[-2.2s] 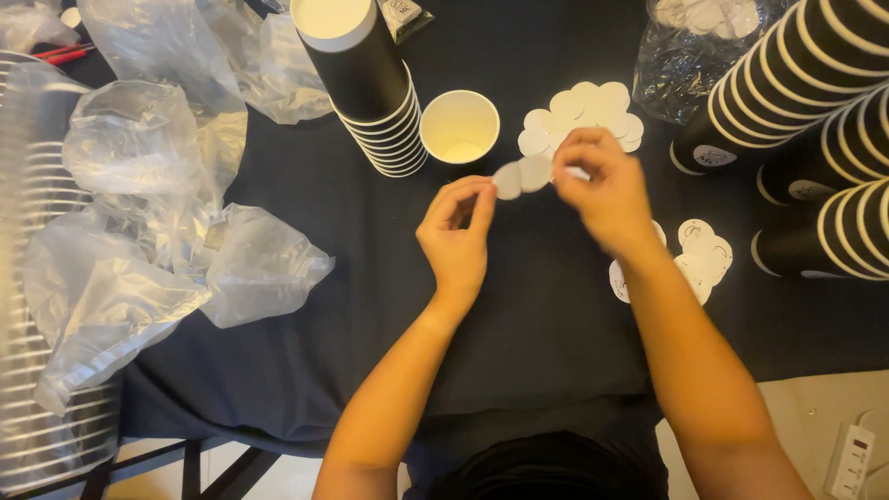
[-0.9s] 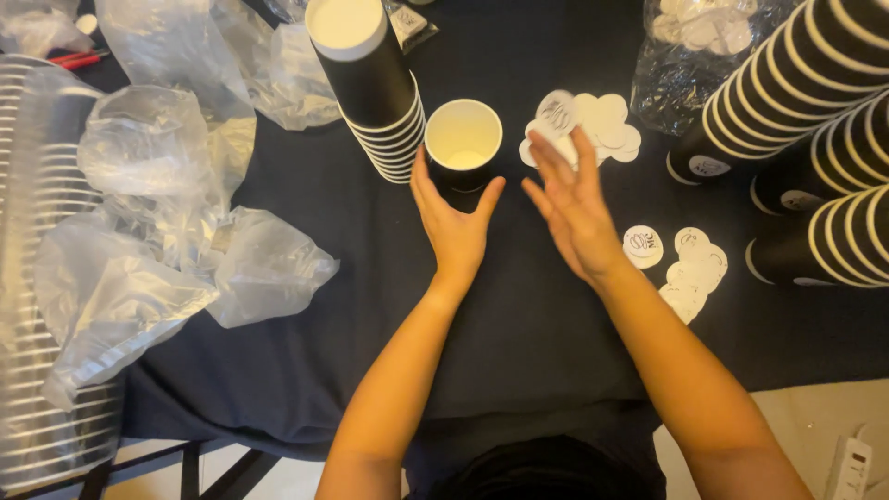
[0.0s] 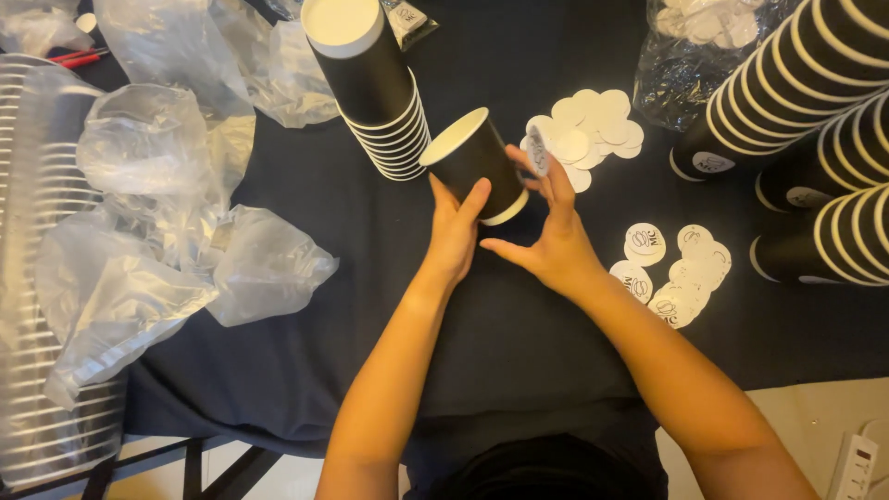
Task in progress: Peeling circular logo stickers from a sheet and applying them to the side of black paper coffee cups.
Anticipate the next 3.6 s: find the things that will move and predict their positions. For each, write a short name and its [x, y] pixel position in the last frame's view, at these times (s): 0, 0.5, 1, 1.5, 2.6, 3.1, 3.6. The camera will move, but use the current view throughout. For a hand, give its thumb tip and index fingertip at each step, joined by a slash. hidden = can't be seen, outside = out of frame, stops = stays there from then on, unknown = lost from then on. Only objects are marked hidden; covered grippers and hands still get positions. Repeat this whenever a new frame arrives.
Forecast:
black paper coffee cup: [475, 167] [486, 176] [503, 202] [486, 191] [499, 189] [499, 187] [520, 196]
round white logo sticker: [536, 151] [562, 111] [564, 178] [548, 163] [507, 202] [508, 199] [528, 212]
left hand: [491, 179]/[453, 140] [509, 200]/[491, 158] [525, 228]/[508, 173] [508, 213]/[498, 158] [487, 177]/[493, 151] [483, 181]/[488, 151] [508, 193]/[507, 159]
right hand: [481, 241]/[547, 147] [515, 235]/[582, 124] [548, 178]/[565, 171] [567, 157]/[570, 160] [528, 195]/[531, 200] [527, 192]/[534, 197] [550, 183]/[576, 131]

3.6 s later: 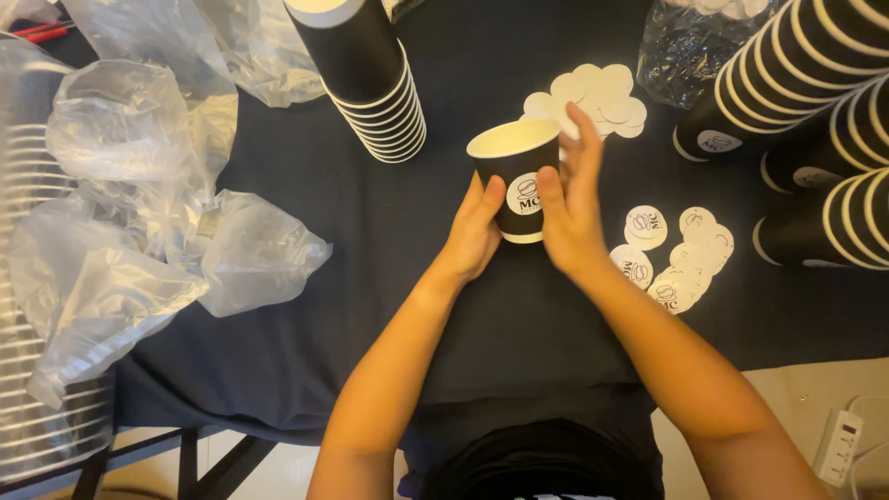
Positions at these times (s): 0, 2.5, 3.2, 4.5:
black paper coffee cup: [344, 39] [344, 39] [338, 113] [475, 143]
left hand: [506, 175]/[505, 138] [431, 145]/[355, 130] [405, 139]/[329, 113] [515, 180]/[451, 127]

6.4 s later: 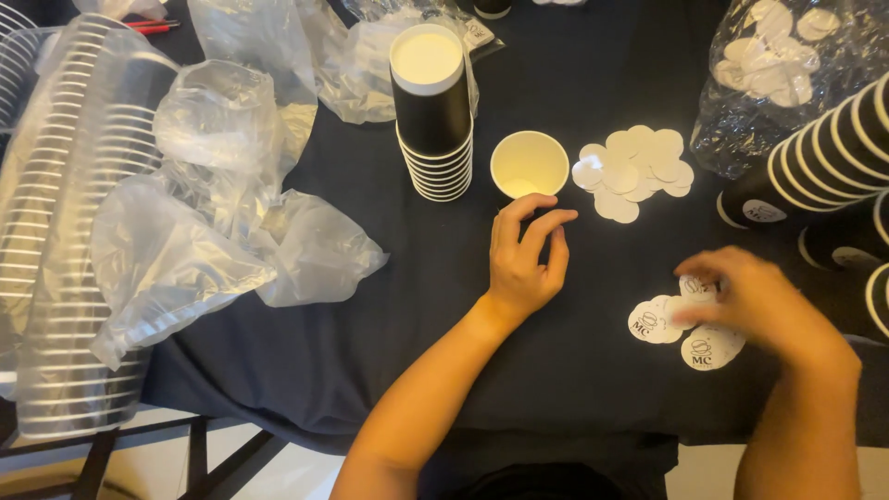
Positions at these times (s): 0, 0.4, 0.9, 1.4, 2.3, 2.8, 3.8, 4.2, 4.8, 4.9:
round white logo sticker: hidden hidden [695, 280] [573, 202] [578, 202] stops
left hand: [552, 222]/[568, 213] [552, 224]/[568, 215] [560, 222]/[577, 217] [563, 208]/[554, 188] [589, 220]/[593, 210] stops
right hand: [678, 321]/[679, 279] [688, 324]/[682, 314] [704, 282]/[710, 279] [602, 214]/[600, 206] [586, 216]/[586, 202] [590, 220]/[590, 211] stops

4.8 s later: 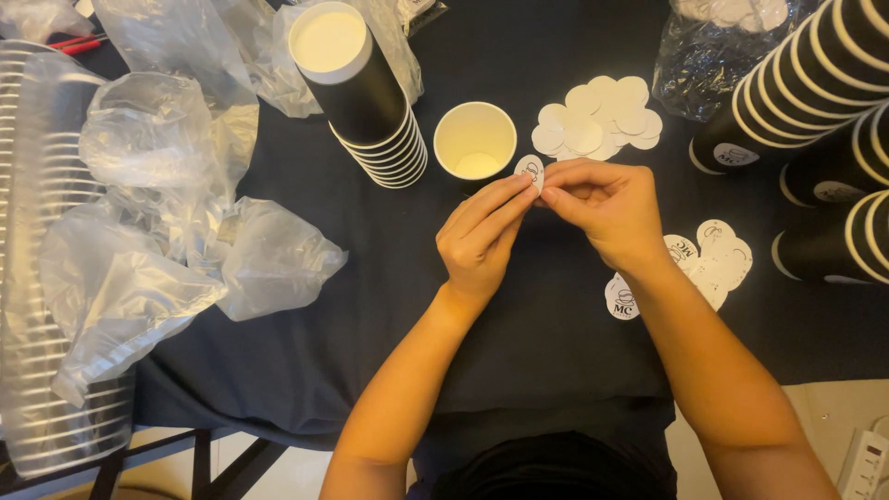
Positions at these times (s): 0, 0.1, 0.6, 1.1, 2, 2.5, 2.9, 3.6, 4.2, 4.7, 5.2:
black paper coffee cup: [475, 146] [475, 146] [475, 146] [475, 146] [475, 146] [475, 146] [475, 146] [499, 154] [495, 158] [482, 165] [491, 189]
round white logo sticker: [529, 174] [528, 173] [528, 173] [531, 175] [502, 169] [523, 183] [533, 171] [549, 146] [539, 163] [552, 152] [554, 155]
left hand: [530, 195]/[535, 186] [529, 196]/[535, 187] [528, 197]/[535, 188] [532, 199]/[537, 189] [487, 176]/[485, 180] [514, 197]/[509, 206] [515, 187]/[456, 166] [532, 179]/[473, 136] [508, 173]/[489, 138] [478, 167]/[486, 147] [466, 195]/[506, 158]
right hand: [541, 193]/[544, 182] [540, 192]/[543, 182] [543, 191]/[544, 182] [540, 189]/[544, 188] [596, 136]/[593, 135] [527, 204]/[532, 194] [554, 170]/[556, 169] [558, 160]/[568, 146] [547, 185]/[558, 161] [572, 154]/[573, 150] [557, 154]/[568, 145]

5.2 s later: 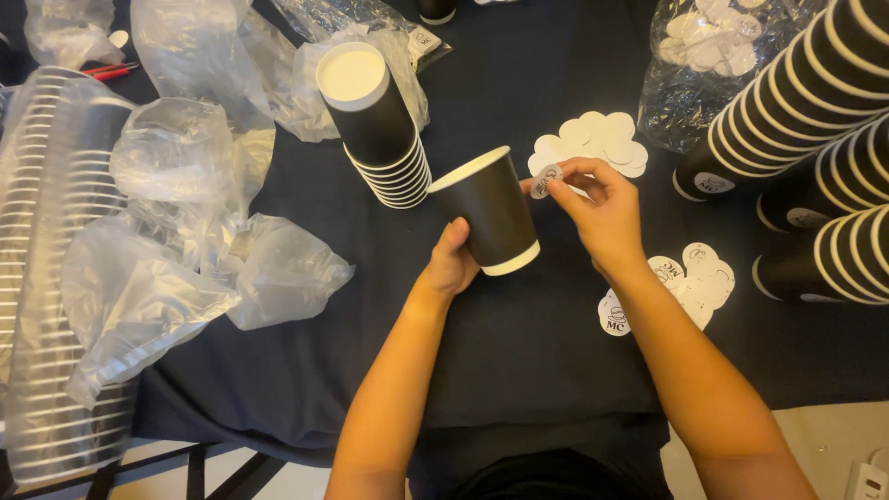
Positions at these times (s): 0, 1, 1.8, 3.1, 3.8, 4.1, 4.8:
black paper coffee cup: [488, 211] [491, 200] [502, 202] [513, 207] [555, 172] hidden hidden
round white logo sticker: [546, 181] [533, 203] [513, 211] [532, 224] [563, 218] hidden hidden
tall stack of stickered black cups: [781, 100] [781, 100] [781, 100] [781, 100] [781, 100] [781, 100] [793, 42]
left hand: [465, 215]/[502, 183] [474, 183]/[495, 175] [475, 190]/[510, 174] [492, 206]/[504, 178] [494, 227]/[494, 176] [469, 210]/[405, 191] [477, 185]/[425, 174]
right hand: [549, 180]/[558, 172] [554, 196]/[554, 201] [532, 208]/[536, 212] [507, 231]/[553, 158] [536, 224]/[600, 139] unknown

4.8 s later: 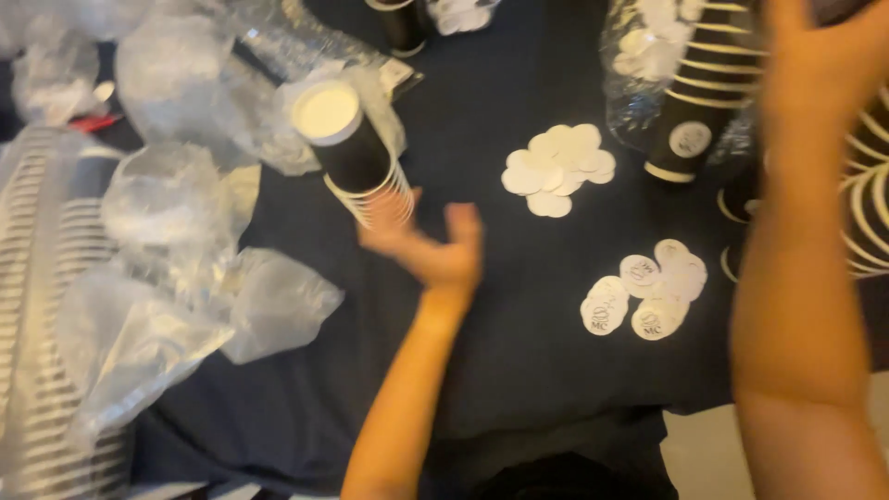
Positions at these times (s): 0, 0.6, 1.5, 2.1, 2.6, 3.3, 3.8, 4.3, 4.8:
black paper coffee cup: hidden [737, 83] [774, 59] hidden hidden hidden hidden hidden hidden
round white logo sticker: hidden [736, 110] [783, 99] hidden hidden hidden hidden hidden hidden
black paper coffee cup: [342, 136] [342, 136] [342, 136] [342, 136] [342, 136] [342, 136] [344, 124] [479, 72] [478, 189]
tall stack of stickered black cups: [727, 49] [733, 4] [712, 39] [754, 85] [755, 96] [708, 95] stops
left hand: [449, 195]/[398, 188] [673, 34]/[673, 60] [679, 144]/[667, 73] [684, 187]/[696, 94] [686, 195]/[697, 105] [444, 149]/[326, 160] [411, 176]/[364, 146] [406, 195]/[345, 172] [515, 222]/[442, 146]

